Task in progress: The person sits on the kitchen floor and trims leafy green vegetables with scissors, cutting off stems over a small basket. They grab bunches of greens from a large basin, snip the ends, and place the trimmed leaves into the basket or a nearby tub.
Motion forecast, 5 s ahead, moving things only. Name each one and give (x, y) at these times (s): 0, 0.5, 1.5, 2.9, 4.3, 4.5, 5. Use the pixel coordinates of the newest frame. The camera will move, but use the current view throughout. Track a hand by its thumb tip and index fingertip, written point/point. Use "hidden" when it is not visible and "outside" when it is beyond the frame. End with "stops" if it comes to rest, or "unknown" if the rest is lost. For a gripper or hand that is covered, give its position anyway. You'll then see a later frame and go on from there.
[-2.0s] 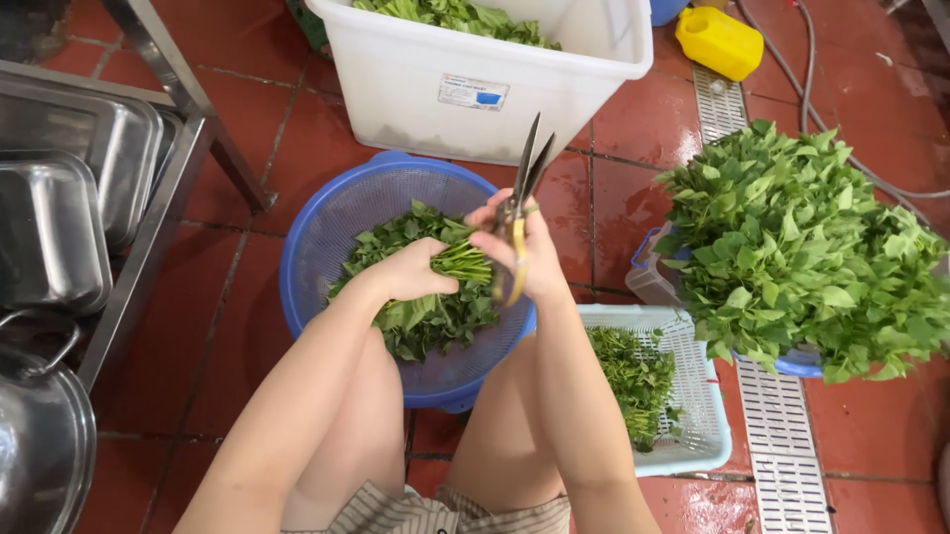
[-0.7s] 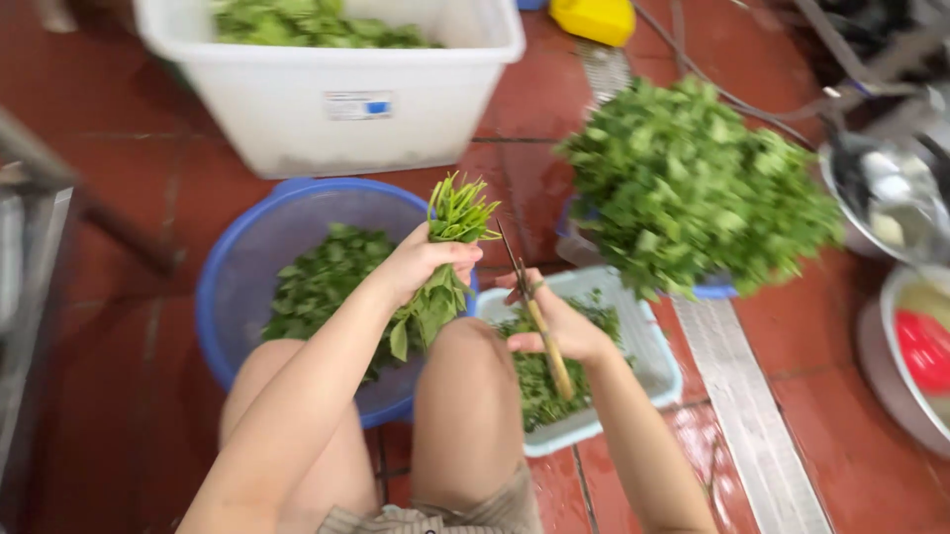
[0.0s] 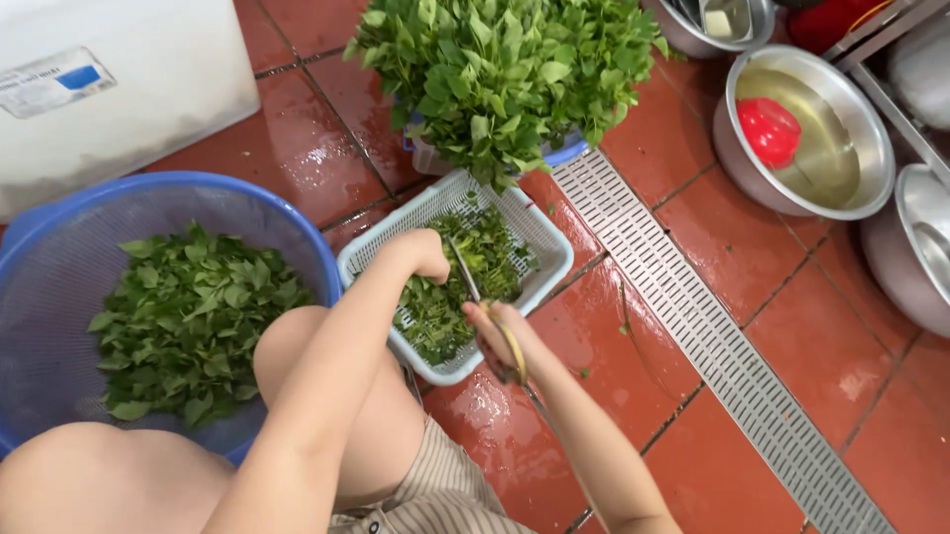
scissors with yellow handles: (484, 307) (467, 225) (179, 237) (211, 207) (178, 222) (181, 224) (402, 286)
bunch of leafy greens: (433, 282) (416, 242) (100, 320) (168, 308) (115, 316) (134, 303) (259, 252)
left hand: (437, 281)/(427, 269) (422, 272)/(406, 229) (127, 336)/(53, 298) (185, 332)/(95, 261) (161, 297)/(135, 284) (184, 300)/(162, 271) (296, 246)/(282, 248)
right hand: (467, 307)/(479, 329) (419, 262)/(439, 221) (160, 269)/(166, 243) (184, 251)/(182, 215) (142, 273)/(150, 234) (152, 277)/(156, 235) (369, 312)/(362, 243)

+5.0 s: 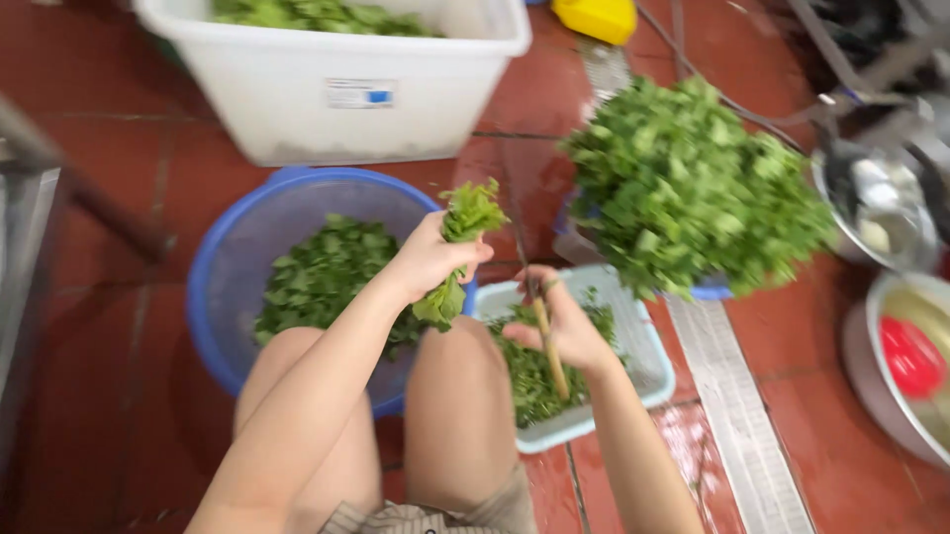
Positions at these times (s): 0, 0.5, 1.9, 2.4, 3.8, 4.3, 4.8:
scissors with yellow handles: (542, 319) (594, 360) (409, 177) (412, 181) (406, 187) (422, 186) (393, 252)
bunch of leafy greens: (460, 245) (572, 325) (356, 221) (362, 218) (362, 238) (344, 226) (326, 196)
left hand: (489, 252)/(476, 248) (570, 333)/(561, 315) (339, 238)/(334, 211) (361, 235)/(352, 211) (368, 261)/(366, 242) (352, 242)/(353, 236) (346, 205)/(339, 192)
right hand: (507, 328)/(525, 271) (564, 366)/(572, 347) (380, 197)/(390, 171) (386, 204)/(393, 175) (385, 220)/(385, 187) (403, 201)/(410, 171) (362, 279)/(373, 225)

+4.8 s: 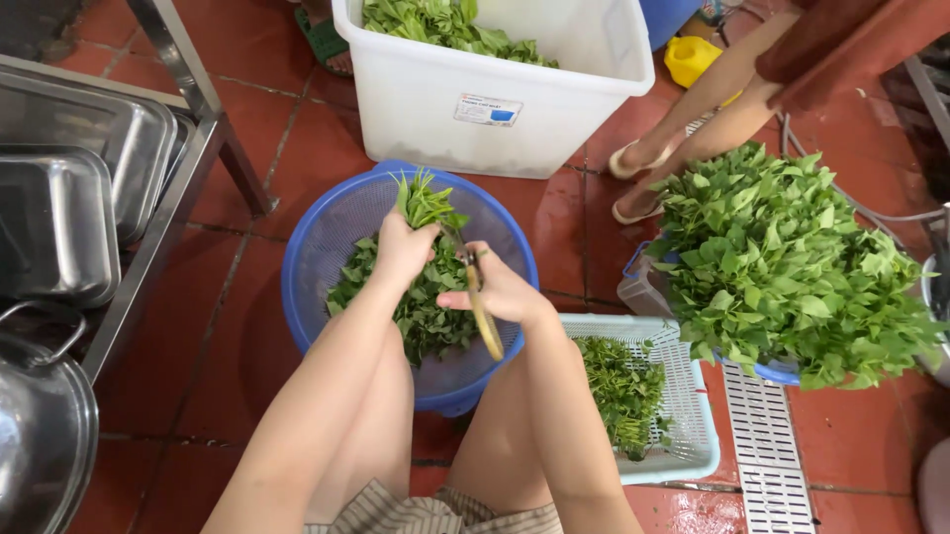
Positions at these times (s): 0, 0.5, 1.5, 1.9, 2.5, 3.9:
scissors with yellow handles: (473, 282) (621, 323) (590, 223) (493, 223) (495, 228) (749, 371)
bunch of leafy greens: (420, 211) (607, 264) (520, 254) (457, 245) (463, 256) hidden
left hand: (437, 223)/(433, 209) (592, 279)/(606, 259) (506, 273)/(500, 229) (457, 254)/(442, 203) (474, 272)/(467, 209) (462, 309)/(424, 265)
right hand: (439, 303)/(460, 249) (597, 324)/(604, 310) (547, 243)/(569, 219) (460, 245)/(475, 211) (470, 254)/(480, 212) (725, 360)/(758, 369)

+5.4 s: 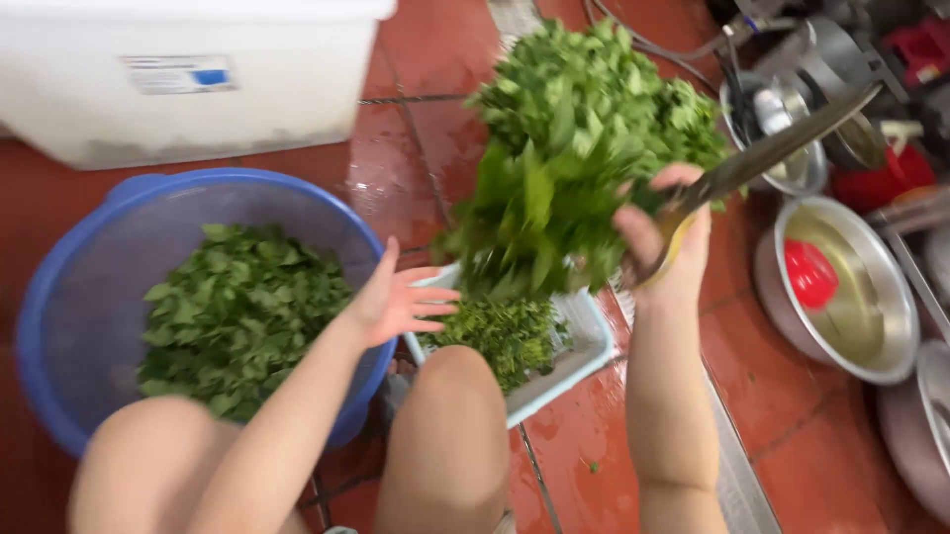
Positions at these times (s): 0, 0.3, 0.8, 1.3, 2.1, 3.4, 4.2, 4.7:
scissors with yellow handles: (698, 193) (521, 323) (531, 271) (355, 256) (351, 225) (637, 296) (634, 355) (654, 362)
large bunch of leafy greens: (542, 220) (411, 336) (205, 340) (297, 313) (94, 258) (188, 312) (455, 294) (568, 356)
small bunch of leafy greens: hidden hidden hidden hidden hidden (594, 338) (582, 389) (599, 394)
left hand: (391, 240)/(443, 273) (394, 246)/(430, 217) (105, 260)/(78, 207) (314, 287)/(265, 210) (65, 222)/(45, 202) (172, 265)/(170, 240) (463, 330)/(460, 253) (562, 377)/(554, 339)
right hand: (613, 214)/(660, 183) (479, 358)/(496, 315) (496, 293)/(508, 262) (311, 297)/(331, 234) (319, 242)/(342, 207) (616, 320)/(631, 288) (607, 355)/(622, 342) (599, 343)/(633, 337)

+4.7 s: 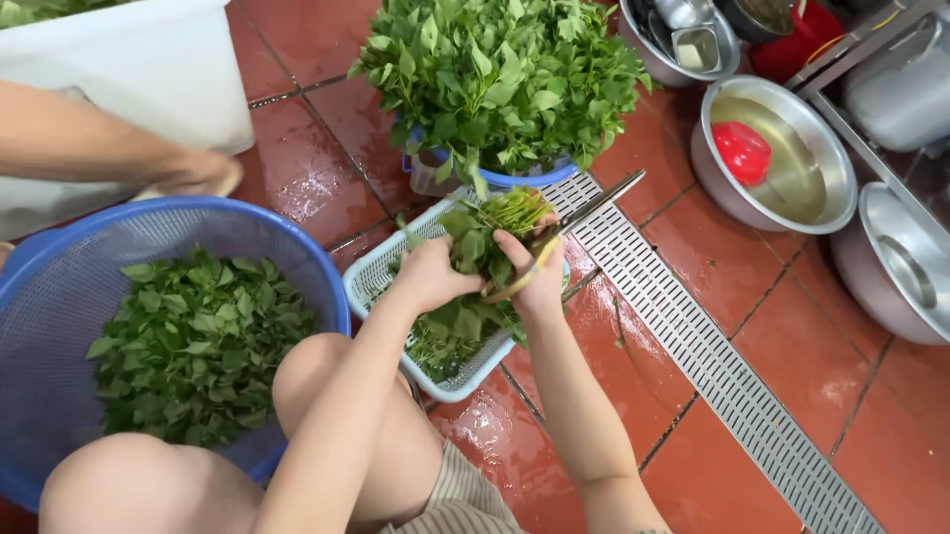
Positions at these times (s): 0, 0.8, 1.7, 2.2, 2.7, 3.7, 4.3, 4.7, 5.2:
scissors with yellow handles: (552, 236) (520, 301) (535, 284) (332, 145) (184, 180) (163, 205) (144, 233) (152, 232) (132, 271)
large bunch of leafy greens: (478, 260) (476, 281) (456, 300) (277, 240) (101, 307) (73, 307) (51, 322) (67, 315) (68, 306)
left hand: (478, 280)/(466, 251) (479, 287)/(468, 272) (461, 286)/(456, 278) (305, 267)/(247, 173) (93, 330)/(48, 294) (101, 310)/outside (82, 323)/outside (94, 335)/outside (108, 330)/outside
right hand: (497, 236)/(529, 221) (503, 330)/(503, 269) (512, 284)/(508, 291) (285, 219)/(293, 162) (165, 244)/(156, 202) (142, 263)/(134, 221) (117, 271)/(100, 212) (118, 269)/(110, 216) (92, 294)/(107, 246)

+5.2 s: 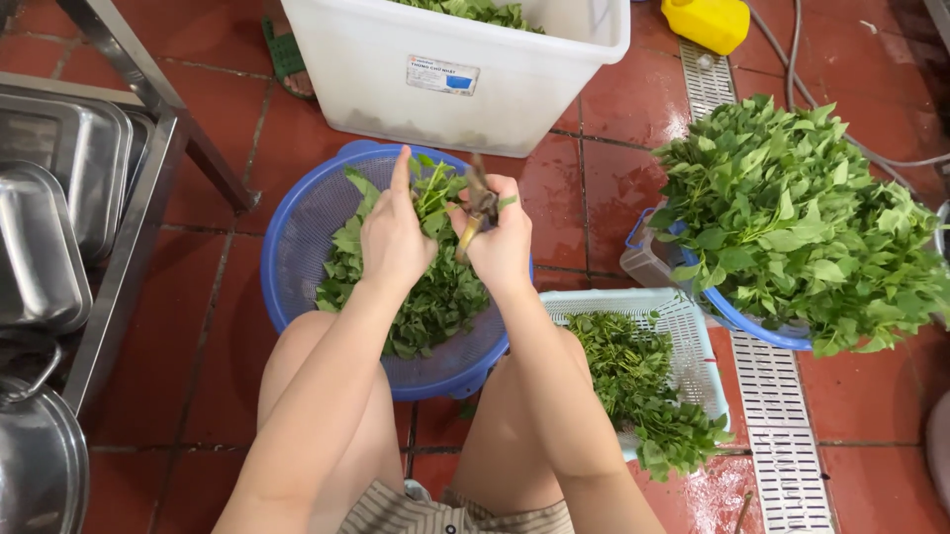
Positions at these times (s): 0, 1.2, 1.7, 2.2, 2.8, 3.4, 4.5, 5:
scissors with yellow handles: (479, 208) (531, 216) (530, 212) (533, 192) (537, 185) (506, 188) (492, 204) (542, 195)
large bunch of leafy greens: (430, 205) (458, 251) (411, 236) (465, 264) (448, 256) (433, 238) (458, 258) (486, 255)
left hand: (423, 230)/(398, 149) (461, 257)/(472, 211) (413, 222)/(420, 182) (465, 286)/(462, 175) (451, 267)/(442, 197) (449, 254)/(437, 205) (469, 282)/(462, 212) (484, 263)/(486, 223)
right hand: (449, 207)/(481, 184) (484, 240)/(514, 219) (501, 217)/(515, 200) (489, 225)/(508, 201) (500, 193)/(512, 185) (461, 204)/(485, 178) (452, 234)/(476, 205) (494, 218)/(519, 190)

